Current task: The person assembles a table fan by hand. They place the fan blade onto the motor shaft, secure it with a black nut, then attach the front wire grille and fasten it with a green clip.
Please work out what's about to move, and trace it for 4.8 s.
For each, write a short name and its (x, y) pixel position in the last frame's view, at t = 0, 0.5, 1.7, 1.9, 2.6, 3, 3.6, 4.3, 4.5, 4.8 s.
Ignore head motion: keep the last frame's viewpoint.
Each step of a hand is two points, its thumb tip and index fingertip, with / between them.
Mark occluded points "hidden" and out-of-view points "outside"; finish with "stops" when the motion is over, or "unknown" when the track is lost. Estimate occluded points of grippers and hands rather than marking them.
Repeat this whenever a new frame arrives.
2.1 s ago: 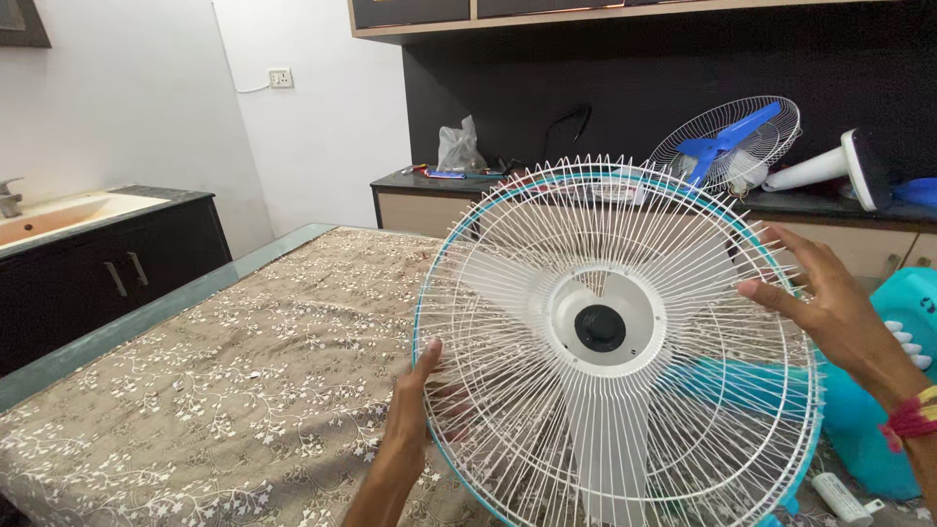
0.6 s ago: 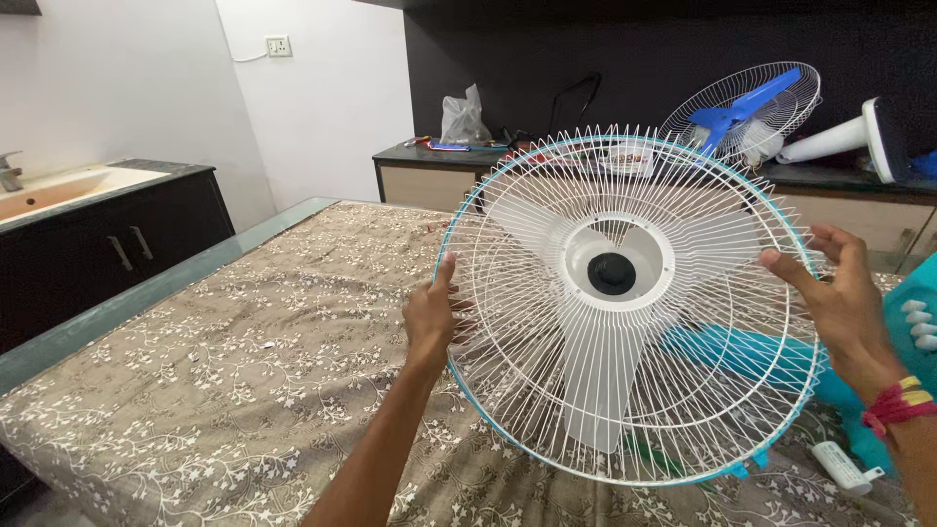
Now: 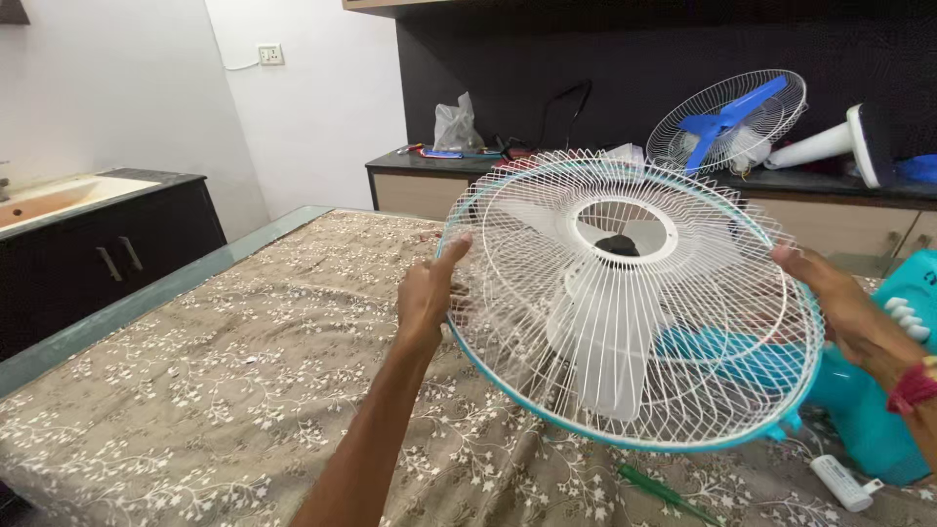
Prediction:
turquoise table fan with white wire grille: (666, 310) (671, 299) (677, 307) (665, 309) (642, 324) (634, 326) (656, 317) (675, 294) stops
green-handled screwdriver: (662, 492) (662, 492) (662, 492) (662, 492) (662, 492) (662, 492) (662, 492) (662, 492) (654, 488) (783, 436)
left hand: (459, 244)/(456, 287) (468, 221)/(463, 262) (573, 406)/(561, 331) (561, 429)/(546, 366) (637, 483)/(643, 418) (628, 495)/(629, 430) (606, 448)/(647, 389) (604, 390)/(652, 304) (607, 368)/(669, 324) (644, 401)/(653, 331)
right hand: (776, 253)/(772, 249) (785, 253)/(747, 257) (773, 283)/(789, 264) (758, 299)/(791, 266) (757, 332)/(794, 279) (745, 337)/(784, 281) (864, 315)/(842, 308) (660, 503)/(637, 448) (642, 509)/(603, 465) (732, 399)/(707, 393)

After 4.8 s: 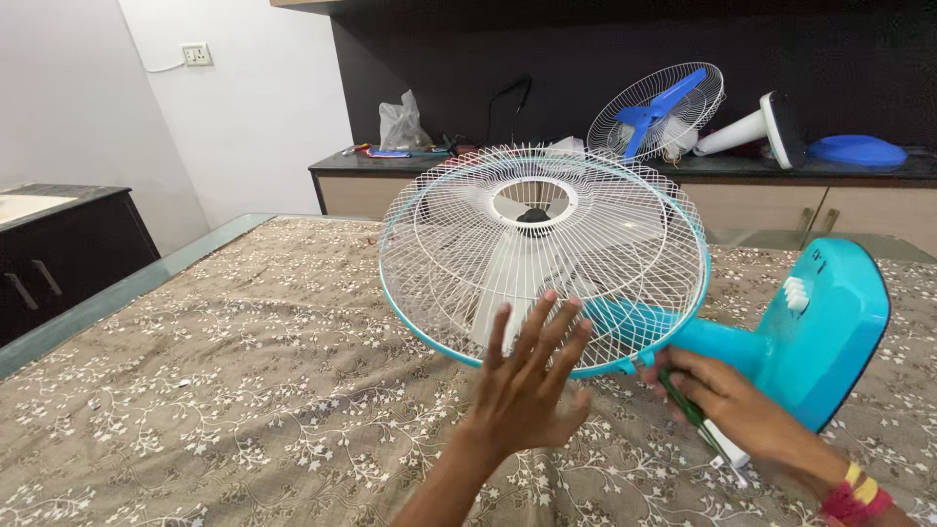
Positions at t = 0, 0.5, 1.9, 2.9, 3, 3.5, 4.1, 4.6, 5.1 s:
green-handled screwdriver: (694, 414) (717, 356) (695, 331) (701, 333) (703, 332) (701, 337) (704, 336) (703, 340) (708, 346)
left hand: (581, 391)/(582, 324) (621, 381)/(599, 328) (644, 377)/(625, 335) (625, 368)/(618, 374) (626, 368)/(618, 374) (630, 372)/(616, 379) (637, 380)/(635, 373) (643, 391)/(641, 381) (646, 394)/(642, 387)
right hand: (664, 382)/(643, 378) (740, 320)/(718, 312) (731, 311)/(721, 304) (731, 316)/(718, 284) (729, 316)/(717, 291) (732, 314)/(721, 314) (739, 321)/(716, 300) (732, 327)/(719, 310) (740, 325)/(725, 327)

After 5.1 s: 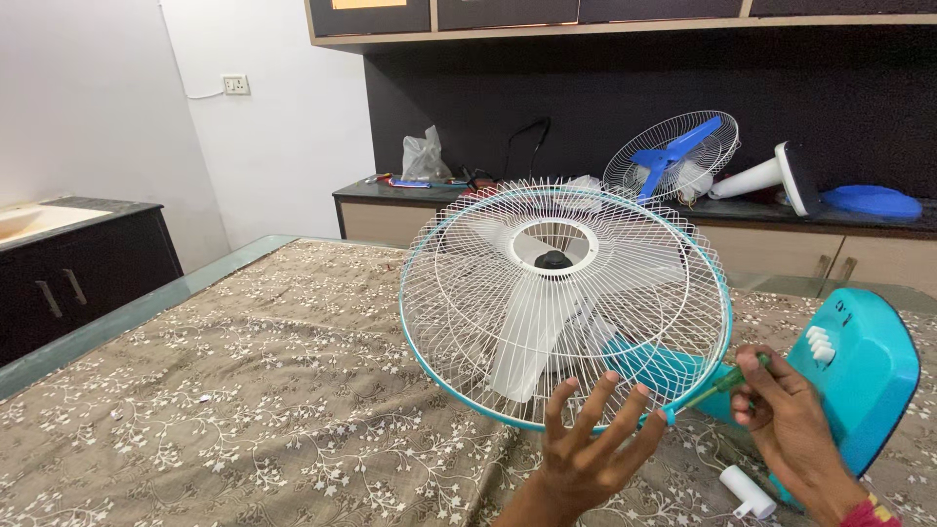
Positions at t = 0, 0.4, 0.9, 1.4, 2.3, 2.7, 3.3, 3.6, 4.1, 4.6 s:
right hand: (755, 363)/(739, 364) (766, 357)/(734, 342) (753, 367)/(740, 360) (772, 360)/(743, 329) (763, 358)/(728, 341) (757, 371)/(744, 337) (755, 365)/(739, 347) (775, 358)/(742, 336) (759, 366)/(741, 343) (763, 359)/(750, 351)

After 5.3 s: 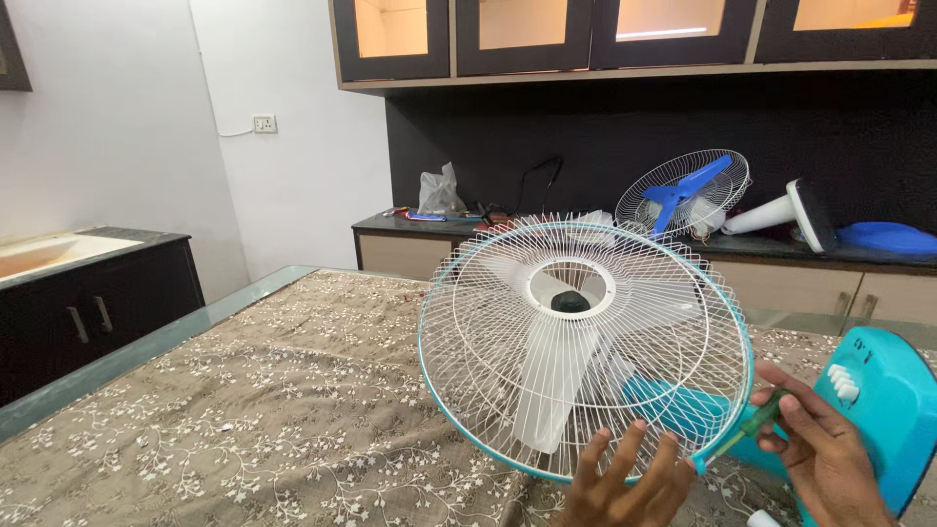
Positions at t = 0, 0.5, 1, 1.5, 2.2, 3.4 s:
turquoise table fan with white wire grille: (635, 366) (631, 375) (632, 378) (628, 381) (626, 378) (619, 393)
green-handled screwdriver: (750, 426) (751, 432) (742, 442) (748, 452) (740, 442) hidden
left hand: (684, 486)/(673, 479) (709, 492)/(692, 485) (712, 482)/(698, 473) (714, 480)/(702, 469) (720, 486)/(710, 468) (617, 407)/(560, 355)
right hand: (788, 398)/(765, 375) (801, 399)/(766, 389) (771, 412)/(755, 400) (760, 414)/(759, 411) (767, 418)/(757, 395) (647, 490)/(642, 424)

